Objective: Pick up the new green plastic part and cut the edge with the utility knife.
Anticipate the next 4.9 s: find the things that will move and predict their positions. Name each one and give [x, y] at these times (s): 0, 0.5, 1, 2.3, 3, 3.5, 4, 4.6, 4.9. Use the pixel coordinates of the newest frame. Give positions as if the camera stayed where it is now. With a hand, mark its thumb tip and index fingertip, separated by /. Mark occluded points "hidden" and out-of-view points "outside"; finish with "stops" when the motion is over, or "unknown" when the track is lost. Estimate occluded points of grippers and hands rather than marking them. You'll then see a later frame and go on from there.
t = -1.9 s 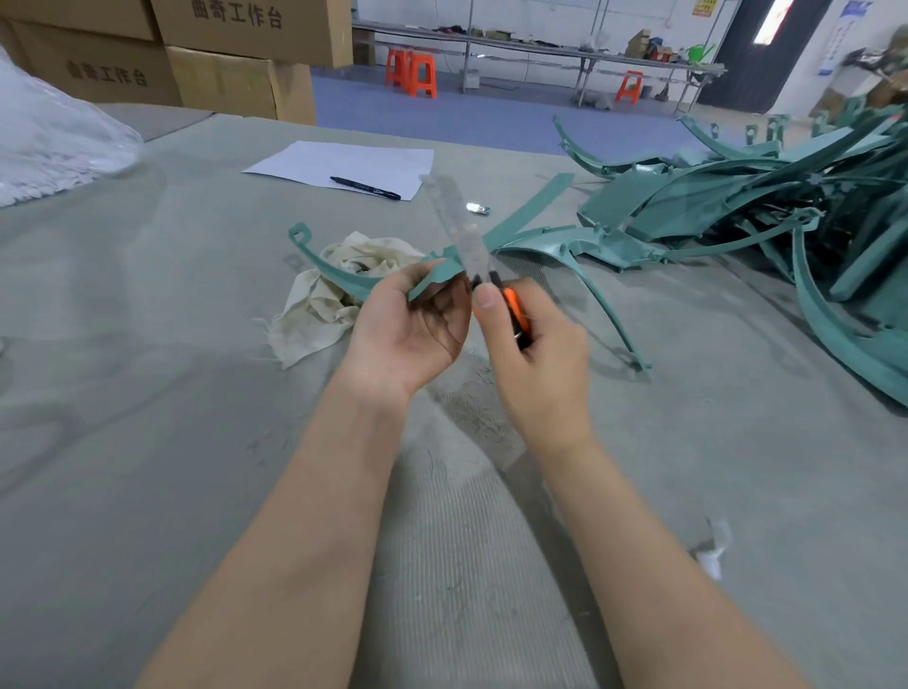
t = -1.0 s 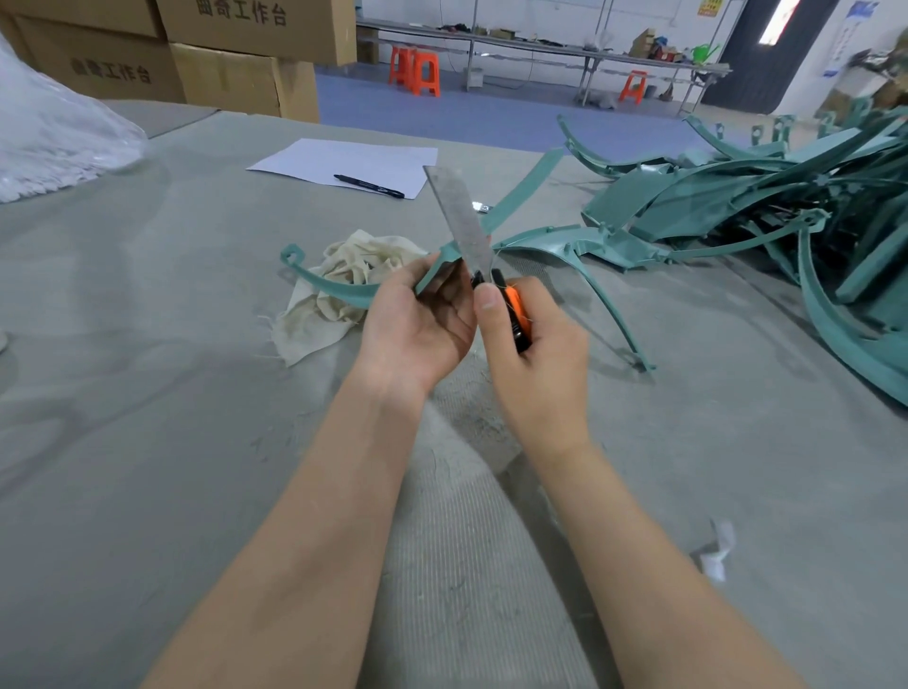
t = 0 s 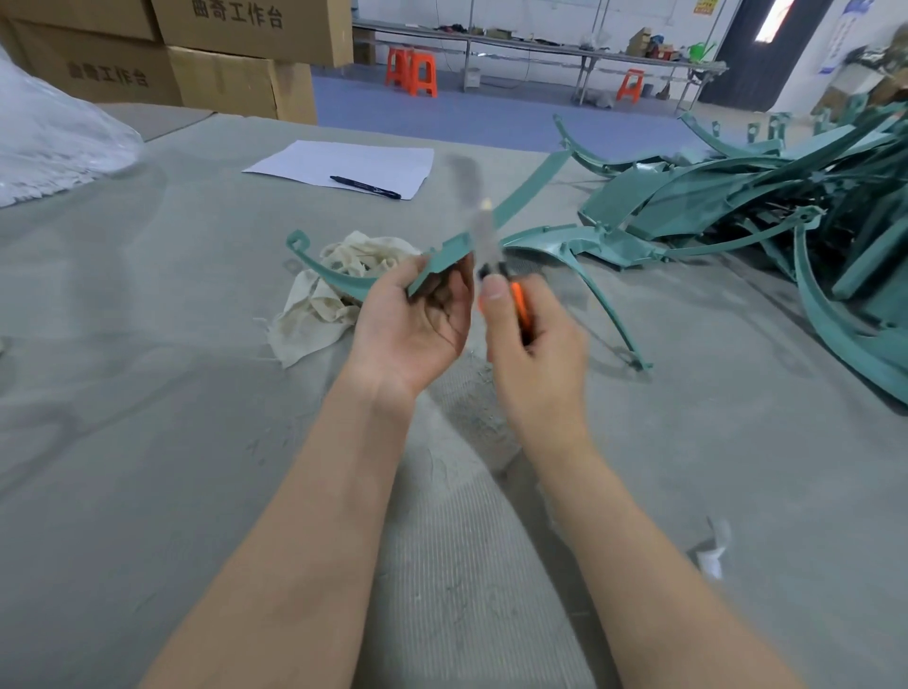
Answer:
green plastic part with long curved arm: [444, 256] [448, 248] [466, 234] [443, 251] [403, 255] [459, 227] [543, 314] [495, 330] [435, 247]
orange and black utility knife: [508, 291] [532, 282] [476, 303] [516, 284] [520, 291] [546, 334] [652, 255] [586, 309] [501, 170]
left hand: [444, 258]/[470, 243] [451, 252]/[487, 247] [440, 260]/[477, 244] [439, 254]/[462, 242] [398, 257]/[410, 250] [465, 241]/[494, 228] [527, 294]/[560, 300] [467, 307]/[497, 305] [404, 234]/[419, 225]
right hand: [491, 274]/[489, 318] [519, 266]/[513, 305] [463, 299]/[461, 309] [507, 261]/[498, 311] [495, 266]/[504, 322] [542, 266]/[537, 309] [605, 312]/[607, 304] [645, 273]/[619, 289] [620, 280]/[590, 322]

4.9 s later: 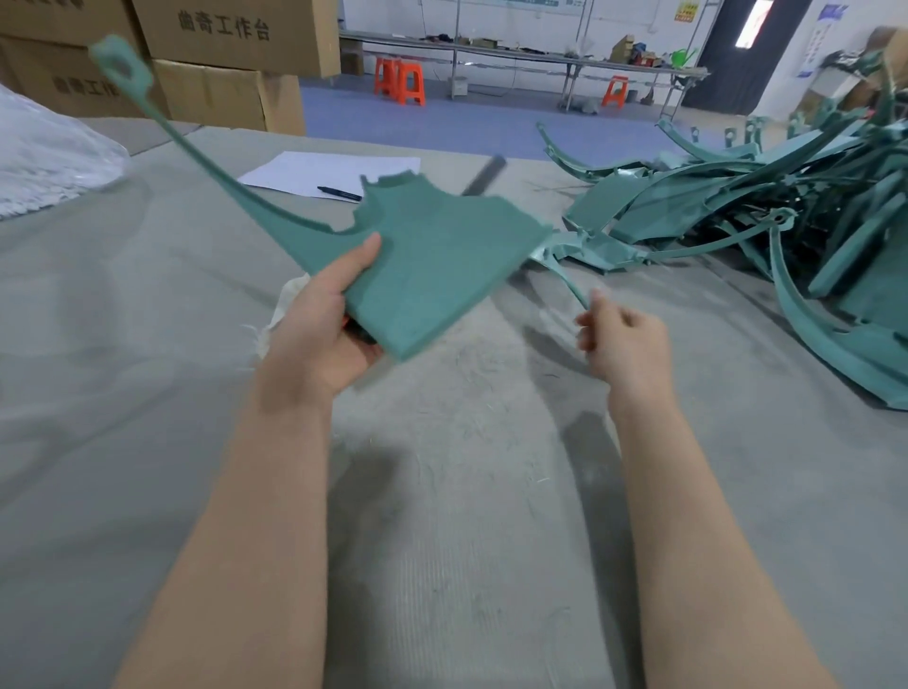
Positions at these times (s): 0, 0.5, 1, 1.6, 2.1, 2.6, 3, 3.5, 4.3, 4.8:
green plastic part with long curved arm: [418, 256] [418, 247] [433, 259] [431, 258] [429, 258] [462, 273] [462, 272] [470, 276] [482, 279] [562, 276]
orange and black utility knife: [480, 180] [391, 324] [403, 331] [401, 329] [401, 330] [412, 340] [412, 341] [416, 345] [419, 347] [507, 363]
left hand: [386, 244]/[402, 235] [390, 240]/[399, 236] [409, 246]/[418, 239] [409, 250]/[415, 248] [406, 250]/[416, 249] [435, 259]/[449, 253] [434, 257]/[450, 252] [443, 258]/[461, 255] [449, 262]/[465, 257] [529, 270]/[558, 266]
right hand: [600, 284]/[573, 326] [506, 316]/[518, 317] [576, 274]/[519, 318] [559, 301]/[535, 294] [584, 280]/[528, 273] [574, 279]/[539, 306] [526, 297]/[527, 291] [606, 282]/[530, 307] [602, 280]/[535, 288] [553, 293]/[561, 280]

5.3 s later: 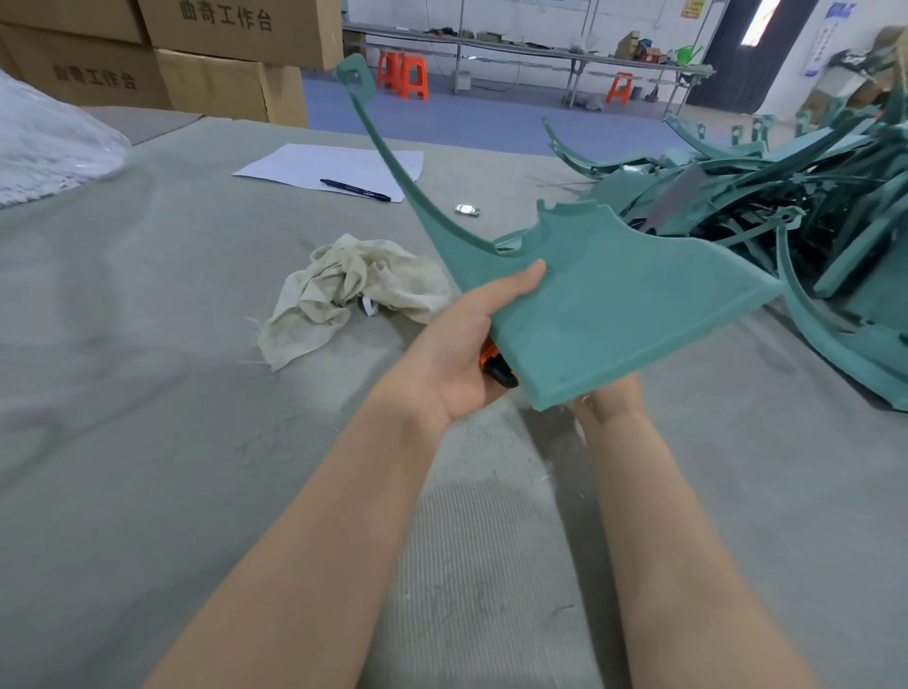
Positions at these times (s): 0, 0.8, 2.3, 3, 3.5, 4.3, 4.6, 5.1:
green plastic part with long curved arm: [582, 296] [471, 256] [414, 247] [417, 246] [413, 234] [409, 263] [417, 236] [425, 246]
orange and black utility knife: [497, 365] [608, 294] [437, 337] [501, 305] [439, 324] [459, 306] [444, 326] [534, 287]
left hand: [551, 277]/[574, 275] [454, 248]/[469, 238] [411, 256]/[420, 235] [411, 245]/[425, 228] [411, 247]/[420, 223] [425, 256]/[443, 232] [414, 257]/[430, 245] [412, 243]/[417, 240]
right hand: [572, 315]/[573, 288] [602, 275]/[588, 274] [428, 315]/[466, 373] [502, 267]/[503, 340] [429, 303]/[457, 363] [460, 286]/[474, 352] [436, 305]/[457, 364] [498, 255]/[493, 280]

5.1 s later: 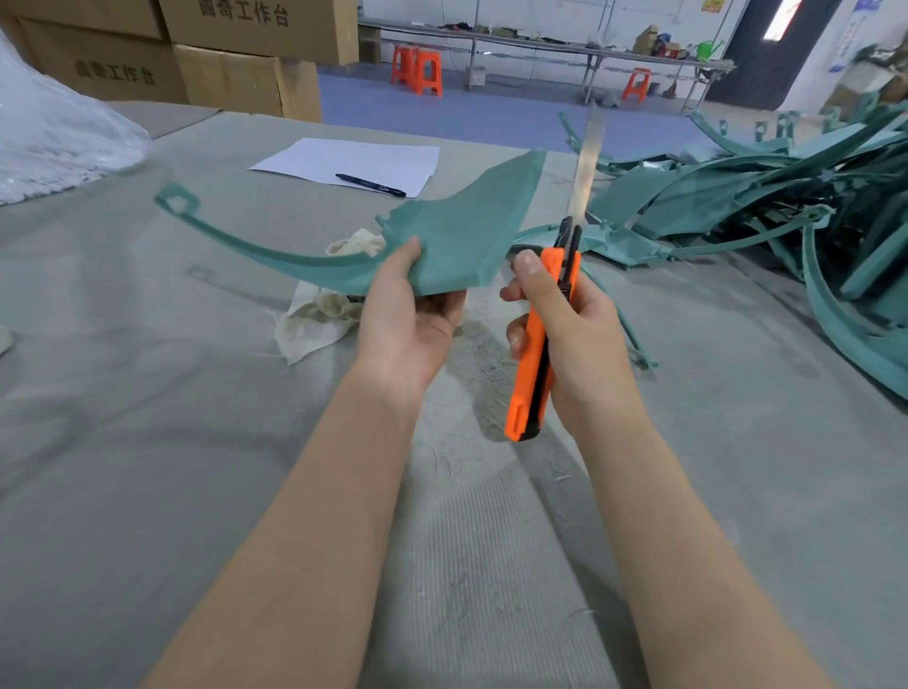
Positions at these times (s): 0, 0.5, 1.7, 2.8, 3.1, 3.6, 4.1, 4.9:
green plastic part with long curved arm: [443, 241] [477, 254] [456, 253] [411, 235] [410, 250] [423, 243] [422, 242] [433, 252]
orange and black utility knife: [555, 284] [584, 276] [554, 290] [533, 273] [497, 295] [573, 275] [517, 289] [556, 281]
left hand: [430, 238]/[435, 235] [463, 248]/[474, 244] [438, 247]/[449, 243] [407, 237]/[418, 228] [422, 233]/[430, 224] [432, 242]/[448, 230] [431, 241]/[441, 239] [439, 249]/[450, 244]
right hand: [519, 251]/[513, 277] [526, 255]/[532, 281] [501, 282]/[500, 290] [511, 279]/[518, 264] [482, 286]/[507, 327] [553, 261]/[560, 306] [499, 277]/[516, 318] [541, 267]/[547, 312]

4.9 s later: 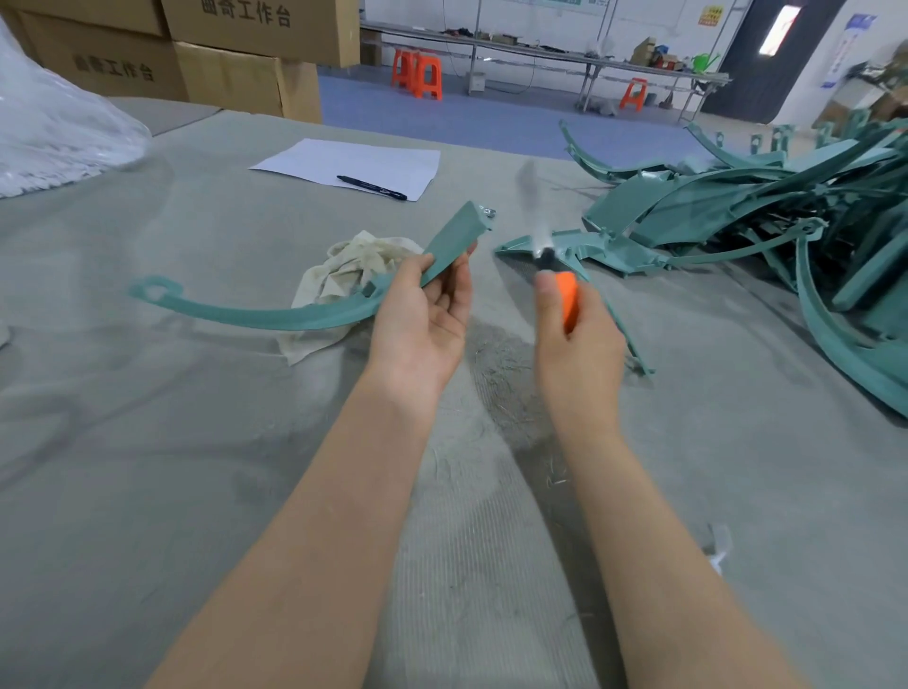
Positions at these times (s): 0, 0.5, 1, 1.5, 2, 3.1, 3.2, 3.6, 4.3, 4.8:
green plastic part with long curved arm: [437, 256] [437, 246] [442, 239] [445, 236] [435, 232] [439, 230] [440, 232] [455, 238] [452, 240] [462, 243]
orange and black utility knife: [559, 287] [565, 290] [599, 287] [609, 283] [596, 291] [597, 288] [597, 288] [599, 284] [559, 308] [529, 306]
left hand: [443, 253]/[454, 249] [444, 249]/[457, 242] [474, 252]/[473, 240] [474, 250]/[477, 238] [466, 247]/[467, 234] [467, 250]/[468, 240] [468, 252]/[469, 240] [476, 254]/[479, 246] [444, 247]/[474, 231] [459, 259]/[503, 255]
right hand: [544, 274]/[549, 318] [550, 259]/[539, 315] [540, 270]/[537, 284] [547, 275]/[536, 290] [548, 271]/[528, 292] [541, 274]/[534, 290] [539, 278]/[539, 292] [539, 292]/[546, 303] [549, 255]/[537, 292] [531, 260]/[514, 311]

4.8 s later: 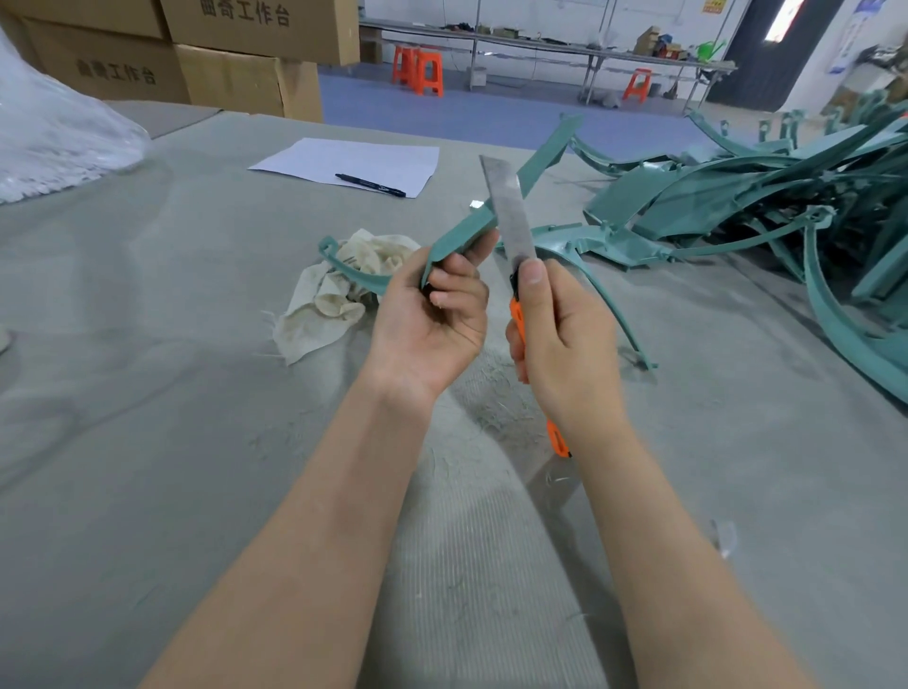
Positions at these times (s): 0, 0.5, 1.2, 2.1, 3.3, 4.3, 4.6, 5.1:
green plastic part with long curved arm: [457, 239] [461, 243] [454, 249] [468, 250] [449, 240] [434, 260] [446, 256] [444, 253]
orange and black utility knife: [525, 301] [465, 313] [509, 292] [566, 290] [553, 275] [514, 306] [527, 304] [532, 305]
left hand: [454, 254]/[499, 250] [453, 258]/[495, 252] [459, 253]/[482, 240] [462, 261]/[509, 258] [447, 248]/[487, 239] [449, 246]/[455, 243] [459, 248]/[461, 246] [451, 253]/[457, 250]
right hand: [526, 254]/[509, 307] [463, 292]/[460, 332] [512, 267]/[507, 319] [575, 243]/[553, 296] [551, 254]/[540, 247] [478, 290]/[494, 279] [493, 286]/[510, 282] [499, 282]/[512, 286]

